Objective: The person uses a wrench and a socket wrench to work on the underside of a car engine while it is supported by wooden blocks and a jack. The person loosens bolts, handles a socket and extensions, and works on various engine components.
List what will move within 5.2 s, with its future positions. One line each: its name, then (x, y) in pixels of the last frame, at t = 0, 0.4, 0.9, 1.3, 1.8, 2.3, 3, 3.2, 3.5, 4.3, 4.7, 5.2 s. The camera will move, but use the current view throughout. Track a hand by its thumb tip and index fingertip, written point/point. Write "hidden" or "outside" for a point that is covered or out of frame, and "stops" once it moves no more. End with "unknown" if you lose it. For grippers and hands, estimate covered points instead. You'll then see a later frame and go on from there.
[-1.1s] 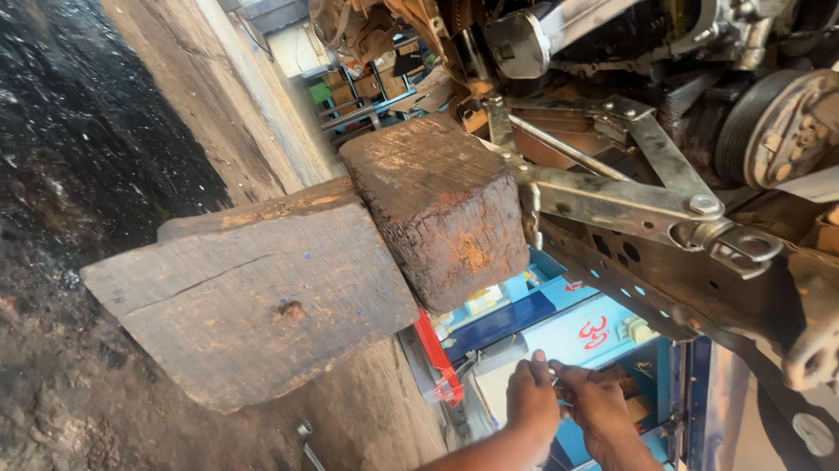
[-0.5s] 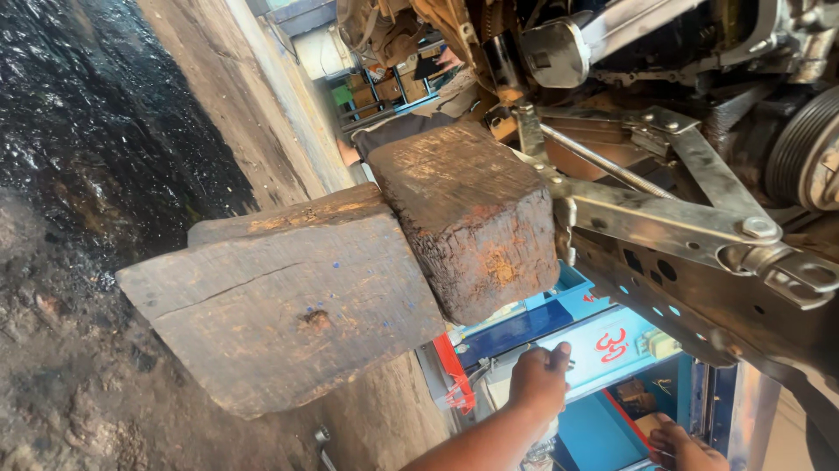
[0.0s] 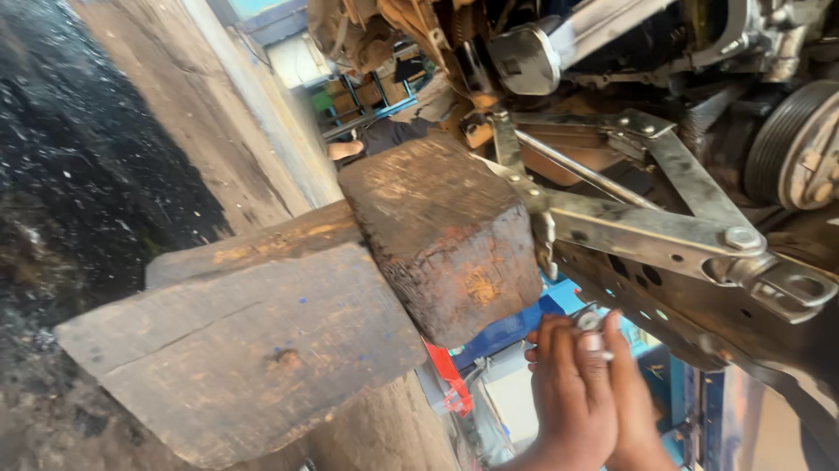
chrome ratchet wrench: (589, 335) (675, 331) (637, 280) (632, 191) (574, 122) (550, 121) (547, 114) (512, 91) (538, 97) (615, 178) stops
small chrome socket: (603, 355) (719, 400) (736, 406) (699, 262) (601, 162) (578, 164) (577, 158) (552, 126) (572, 111) (566, 98) (569, 104) (575, 109)
left hand: (590, 338)/(587, 332) (710, 395)/(704, 362) (698, 436)/(699, 351) (660, 225)/(658, 236) (580, 119)/(580, 150) (553, 121)/(558, 154) (557, 119)/(557, 140) (538, 107)/(537, 121) (570, 106)/(556, 102) (560, 118)/(551, 76) (564, 108)/(558, 67) (573, 119)/(562, 76)
right hand: (618, 321)/(561, 335) (732, 317)/(630, 298) (694, 269)/(596, 245) (682, 191)/(623, 215) (628, 123)/(563, 157) (596, 115)/(546, 142) (606, 122)/(540, 122) (579, 154)/(509, 130) (586, 155)/(519, 146) (583, 212)/(656, 91) (579, 219)/(644, 102) (595, 217)/(656, 107)

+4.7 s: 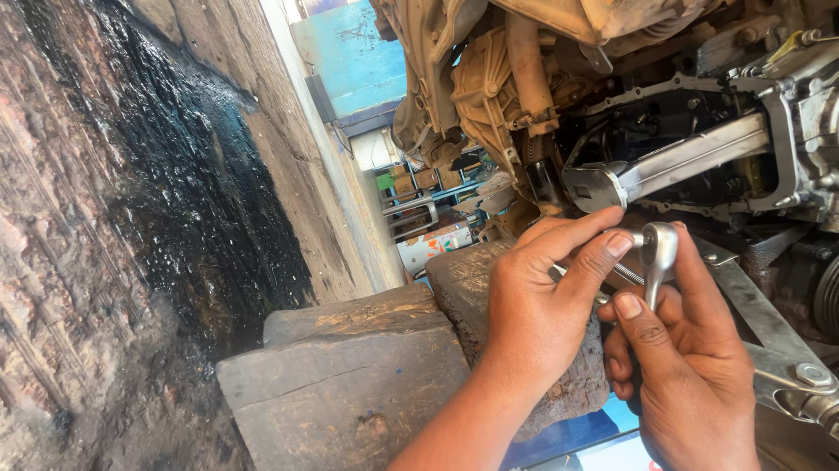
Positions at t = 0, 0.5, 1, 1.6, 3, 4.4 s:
chrome ratchet wrench: (653, 281) (656, 283) (661, 283) (656, 284) (658, 285) (677, 287)
left hand: (624, 242)/(619, 213) (630, 249)/(622, 218) (631, 250)/(624, 221) (632, 253)/(622, 227) (612, 243)/(620, 238) (647, 270)/(642, 237)
right hand: (630, 307)/(678, 229) (641, 308)/(686, 235) (652, 302)/(685, 245) (649, 305)/(678, 247) (648, 306)/(679, 250) (667, 304)/(702, 252)

